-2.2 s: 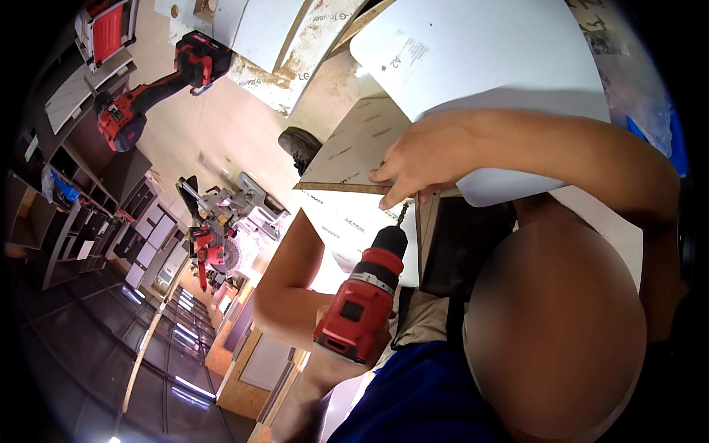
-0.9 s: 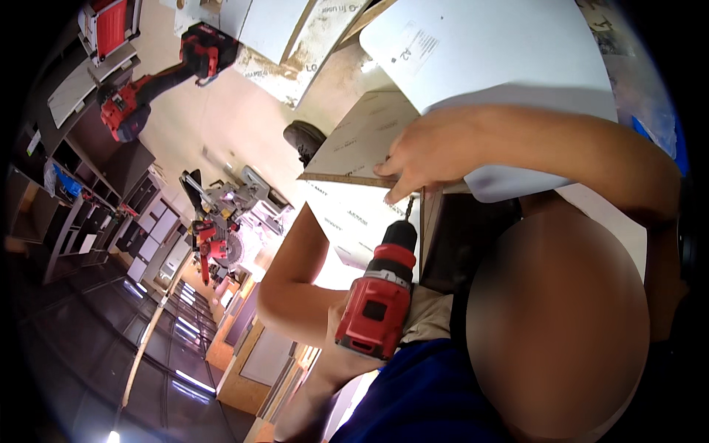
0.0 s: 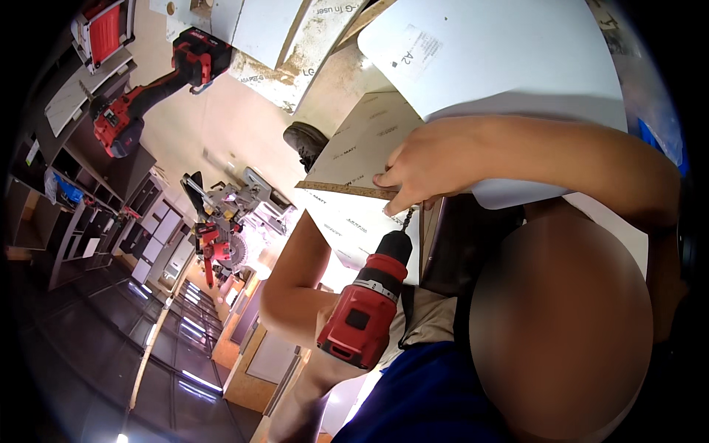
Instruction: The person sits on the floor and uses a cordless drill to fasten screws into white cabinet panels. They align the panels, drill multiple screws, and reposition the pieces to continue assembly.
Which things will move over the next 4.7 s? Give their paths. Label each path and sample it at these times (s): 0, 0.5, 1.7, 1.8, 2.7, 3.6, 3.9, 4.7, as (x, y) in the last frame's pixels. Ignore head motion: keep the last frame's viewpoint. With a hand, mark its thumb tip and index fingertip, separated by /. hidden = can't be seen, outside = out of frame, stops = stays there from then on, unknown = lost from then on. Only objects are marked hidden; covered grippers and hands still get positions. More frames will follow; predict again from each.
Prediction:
red and black cordless drill with short twist bit: (367, 307) (378, 314) (368, 385) (382, 393) (424, 319) (444, 330) (434, 333) (442, 333)
white laminated cabinet panel assembly: (360, 199) (358, 204) (294, 329) (294, 329) (358, 210) (385, 204) (381, 204) (372, 202)
left hand: (387, 340)/(385, 315) (391, 345)/(388, 317) (397, 404)/(327, 374) (400, 408)/(334, 380) (372, 210)/(369, 184) (333, 178)/(340, 149) (328, 178)/(334, 146) (330, 180)/(343, 167)
right hand: (429, 193)/(400, 208) (432, 192)/(402, 209) (386, 401)/(371, 358) (390, 392)/(377, 353) (418, 361)/(426, 297) (444, 359)/(465, 299) (440, 357)/(458, 298) (438, 364)/(462, 300)

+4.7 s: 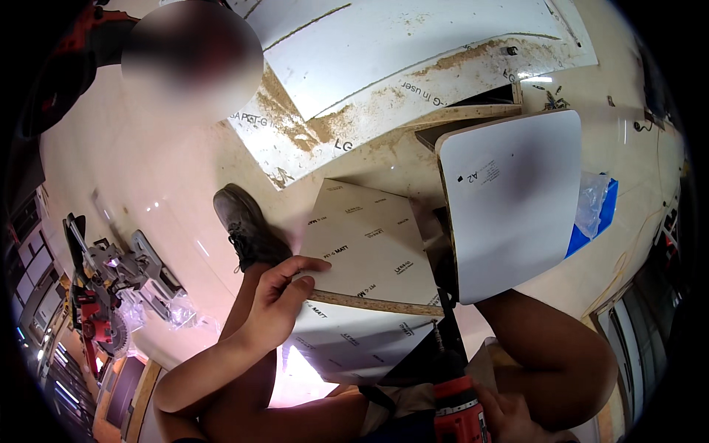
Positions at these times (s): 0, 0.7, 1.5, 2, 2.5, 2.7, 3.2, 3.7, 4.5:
red and black cordless drill with short twist bit: (458, 412) (455, 412) (476, 399) (487, 387) (480, 389) (478, 395) (453, 400) (432, 411) (450, 413)
white laminated cabinet panel assembly: (363, 310) (365, 310) (350, 309) (344, 308) (352, 300) (345, 298) (360, 304) (363, 304) (358, 308)
left hand: (310, 283)/(329, 268) (307, 283)/(329, 271) (304, 252)/(338, 263) (316, 228)/(354, 251) (312, 234)/(353, 255) (323, 237)/(355, 257) (315, 245)/(335, 265) (296, 254)/(315, 276) (309, 255)/(329, 277)
right hand: (459, 436)/(473, 380) (458, 435)/(473, 381) (462, 432)/(480, 376) (468, 412)/(472, 388) (463, 412)/(478, 375) (466, 416)/(476, 388) (442, 426)/(470, 368) (433, 433)/(464, 369) outside/(467, 376)

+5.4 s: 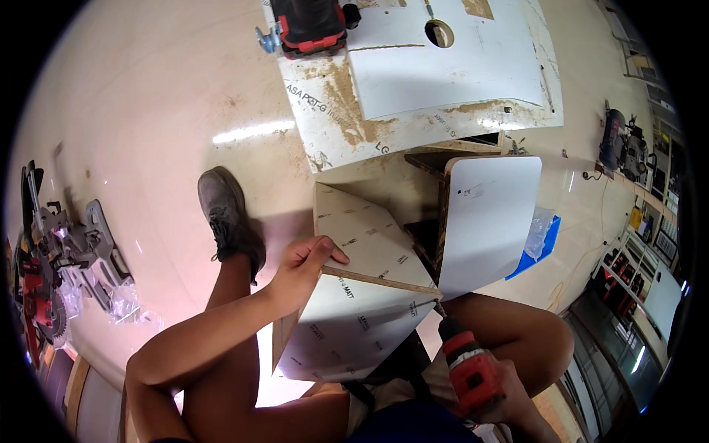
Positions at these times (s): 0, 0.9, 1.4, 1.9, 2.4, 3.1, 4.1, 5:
red and black cordless drill with short twist bit: (471, 370) (497, 361) (503, 356) (498, 361) (500, 357) (488, 370) stops
left hand: (330, 243)/(344, 267) (360, 293)/(348, 262) (360, 296)/(349, 264) (361, 295)/(348, 263) (358, 286)/(342, 256) (352, 301)/(341, 270) stops
right hand: (454, 410)/(465, 363) (468, 398)/(462, 388) (481, 394)/(473, 384) (471, 402)/(470, 386) (472, 391)/(471, 378) (470, 411)/(475, 367) (469, 408)/(472, 366) (468, 404)/(473, 373)

